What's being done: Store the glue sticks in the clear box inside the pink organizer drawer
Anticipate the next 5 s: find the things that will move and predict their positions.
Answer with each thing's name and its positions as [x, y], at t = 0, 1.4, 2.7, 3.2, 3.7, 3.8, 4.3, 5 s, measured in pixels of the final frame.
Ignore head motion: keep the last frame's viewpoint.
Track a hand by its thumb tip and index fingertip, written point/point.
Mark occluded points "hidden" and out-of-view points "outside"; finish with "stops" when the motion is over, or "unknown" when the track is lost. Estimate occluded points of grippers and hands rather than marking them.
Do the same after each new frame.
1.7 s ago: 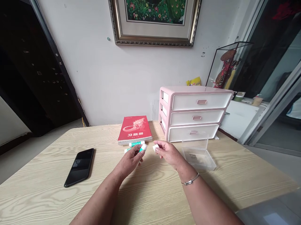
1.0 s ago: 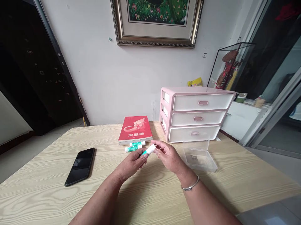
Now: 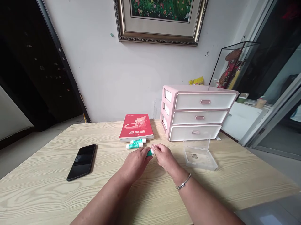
green and white glue stick: [150, 153] [131, 150] [140, 150] [140, 152] [142, 154] [143, 154] hidden hidden
bunch of green and white glue sticks: [136, 144] [136, 144] [140, 144] [141, 146] [142, 149] [142, 150] [136, 152] [173, 149]
left hand: [151, 156]/[151, 152] [132, 141]/[131, 151] [139, 153]/[137, 143] [137, 157]/[140, 142] [138, 158]/[143, 142] [138, 159]/[142, 142] [137, 158]/[140, 141] [139, 156]/[139, 144]
right hand: [152, 144]/[152, 150] [155, 144]/[152, 147] [152, 149]/[152, 155] [152, 150]/[150, 149] [149, 154]/[146, 142] [150, 155]/[146, 142] [141, 164]/[139, 152] [180, 156]/[175, 148]

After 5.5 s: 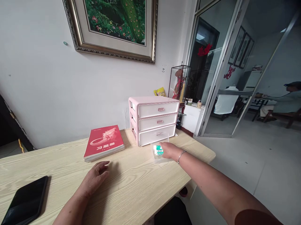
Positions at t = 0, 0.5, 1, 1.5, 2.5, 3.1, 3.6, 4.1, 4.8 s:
bunch of green and white glue sticks: [159, 150] [159, 152] [161, 155] [163, 154] [163, 154] [163, 154] [158, 158] [152, 165] [148, 145]
clear plastic box: [162, 156] [162, 156] [162, 156] [165, 154] [165, 154] [166, 154] [163, 158] [156, 164] [154, 142]
white organizer drawer with pink handle: [159, 134] [159, 134] [159, 134] [159, 134] [159, 134] [159, 134] [159, 134] [161, 138] [164, 143]
left hand: [109, 171]/[110, 162] [108, 172]/[110, 164] [108, 172]/[109, 165] [109, 170]/[110, 165] [160, 161]/[162, 155] [159, 161]/[161, 155] [160, 169]/[157, 150] [152, 177]/[150, 156] [151, 154]/[146, 137]
right hand: [165, 154]/[160, 149] [164, 158]/[160, 151] [164, 150]/[161, 149] [167, 142]/[167, 139] [173, 159]/[168, 154] [173, 158]/[167, 155] [168, 157]/[164, 155] unknown

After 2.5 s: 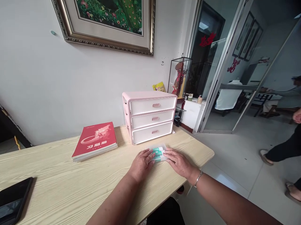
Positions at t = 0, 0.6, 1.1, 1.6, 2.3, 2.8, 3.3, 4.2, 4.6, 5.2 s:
bunch of green and white glue sticks: [158, 154] [158, 154] [153, 158] [145, 165] [139, 145] [152, 137] [153, 144] hidden hidden hidden
clear plastic box: [159, 154] [160, 156] [156, 163] [149, 168] [144, 144] [161, 136] [164, 141] hidden hidden hidden
white organizer drawer with pink handle: [154, 132] [154, 132] [154, 132] [156, 136] [160, 141] [164, 150] [162, 152] [155, 137] [154, 132] [154, 132]
left hand: [154, 162]/[156, 154] [153, 161]/[155, 154] [154, 169]/[151, 149] [144, 178]/[143, 156] [141, 155]/[137, 137] [154, 143]/[150, 132] [152, 146]/[155, 140] unknown

